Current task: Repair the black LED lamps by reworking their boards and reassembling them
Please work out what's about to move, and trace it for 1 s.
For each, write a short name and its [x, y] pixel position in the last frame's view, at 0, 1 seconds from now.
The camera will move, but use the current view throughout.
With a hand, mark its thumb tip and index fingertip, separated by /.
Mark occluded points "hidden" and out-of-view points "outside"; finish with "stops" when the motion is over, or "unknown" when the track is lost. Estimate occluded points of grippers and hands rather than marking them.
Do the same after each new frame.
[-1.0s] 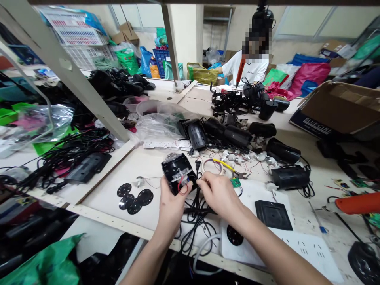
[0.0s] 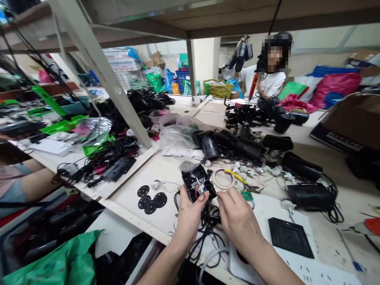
open black LED lamp: [197, 183] [232, 179]
left hand: [207, 190]/[196, 183] [243, 190]/[233, 178]
right hand: [222, 200]/[214, 199] [244, 202]/[240, 201]

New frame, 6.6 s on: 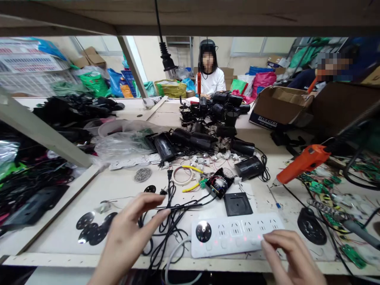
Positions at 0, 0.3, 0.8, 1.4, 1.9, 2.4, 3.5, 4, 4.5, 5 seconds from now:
open black LED lamp: [219, 184] [219, 184] [219, 184] [219, 184] [219, 184] [224, 179] [222, 180] [222, 179] [222, 188] outside
bundled black power cord with plug: [166, 230] [168, 223] [169, 221] [196, 227] [252, 230] [259, 219] [263, 237] [261, 237] [265, 248] [308, 264]
left hand: [165, 209]/[161, 199] [177, 216]/[184, 206] [174, 199]/[179, 197] [202, 212]/[201, 207] [219, 202]/[214, 191] [232, 191]/[218, 165] [215, 188]/[205, 175] [219, 186]/[213, 176] [219, 204]/[213, 180] outside/[256, 278]
right hand: [261, 243]/[261, 243] [243, 243]/[239, 245] [228, 237]/[222, 238] outside/[167, 262] [240, 268]/[235, 259] [292, 227]/[276, 213] [286, 227]/[271, 224] [285, 229]/[272, 218] [284, 224]/[274, 223] [287, 229]/[281, 228]

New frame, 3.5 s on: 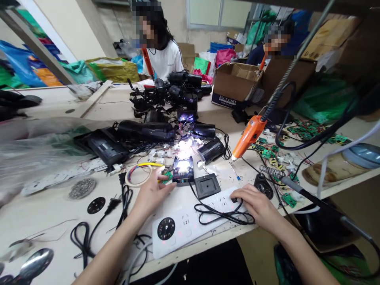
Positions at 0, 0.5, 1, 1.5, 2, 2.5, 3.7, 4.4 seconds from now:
open black LED lamp: [183, 170] [184, 170] [180, 180] [223, 278] [253, 278] [254, 256] [259, 264] [256, 263]
bundled black power cord with plug: [224, 214] [223, 214] [226, 223] [258, 223] stops
left hand: [175, 181]/[165, 170] [180, 178]/[176, 168] [174, 200]/[171, 174] outside/[217, 254] outside/[249, 269] [249, 266]/[253, 258] [250, 272]/[255, 267] [246, 268]/[251, 266]
right hand: [242, 198]/[230, 200] [242, 200]/[231, 194] [240, 197]/[232, 198] [242, 199]/[239, 200] [267, 204]/[257, 193] [274, 272]/[266, 269] [271, 271]/[267, 271] [269, 269]/[264, 270]

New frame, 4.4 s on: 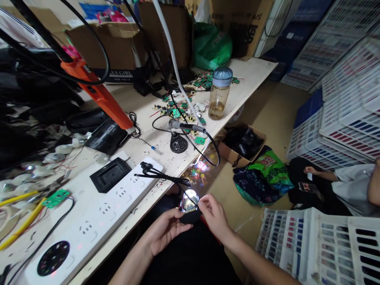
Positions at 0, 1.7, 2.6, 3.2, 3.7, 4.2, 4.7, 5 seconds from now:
open black LED lamp: [189, 206] [42, 221] [46, 212] [45, 213] [37, 215] [38, 217] [39, 217] [45, 214]
bundled black power cord with plug: [164, 177] [164, 177] [147, 191] [161, 184] [122, 186] stops
left hand: [185, 215]/[188, 211] [5, 251]/[40, 214] [13, 243]/[40, 216] [15, 244]/[40, 216] [10, 228]/[46, 212] [17, 247]/[47, 211] [26, 245]/[54, 212] [26, 245]/[47, 213]

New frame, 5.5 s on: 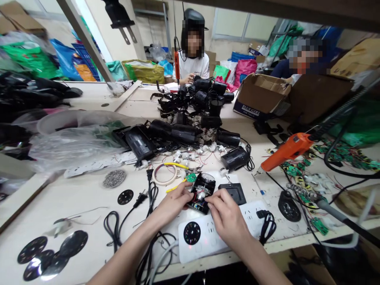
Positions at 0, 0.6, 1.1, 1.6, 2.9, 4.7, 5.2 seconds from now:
open black LED lamp: [201, 192] [202, 191] [203, 191] [204, 189] [192, 185] [208, 188] [208, 190]
left hand: [193, 195]/[194, 186] [195, 195]/[199, 186] [194, 190]/[198, 187] [205, 192]/[199, 185] [201, 194]/[189, 180] [213, 196]/[206, 181] [211, 195]/[213, 192]
right hand: [212, 204]/[203, 200] [201, 210]/[197, 204] [202, 214]/[197, 204] [214, 207]/[201, 199] [219, 208]/[209, 198] [228, 213]/[218, 206] unknown

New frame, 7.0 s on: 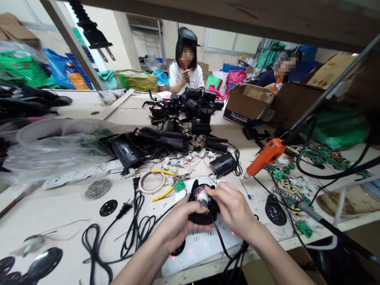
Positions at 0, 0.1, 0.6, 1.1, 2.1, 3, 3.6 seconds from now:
open black LED lamp: [202, 203] [202, 202] [202, 201] [194, 198] [196, 201] stops
black lamp cover shell: [223, 165] [223, 165] [223, 165] [222, 162] [215, 174] [198, 192] [199, 191]
left hand: [207, 208]/[207, 196] [206, 208]/[206, 196] [204, 210]/[205, 196] [196, 207]/[195, 196] [181, 183]/[203, 194] [182, 182]/[204, 192] [184, 181]/[206, 190]
right hand: [216, 195]/[205, 195] [215, 195]/[205, 195] [216, 194]/[204, 195] [213, 173]/[223, 156] [216, 191]/[215, 159] [201, 215]/[194, 179] [202, 214]/[196, 177]

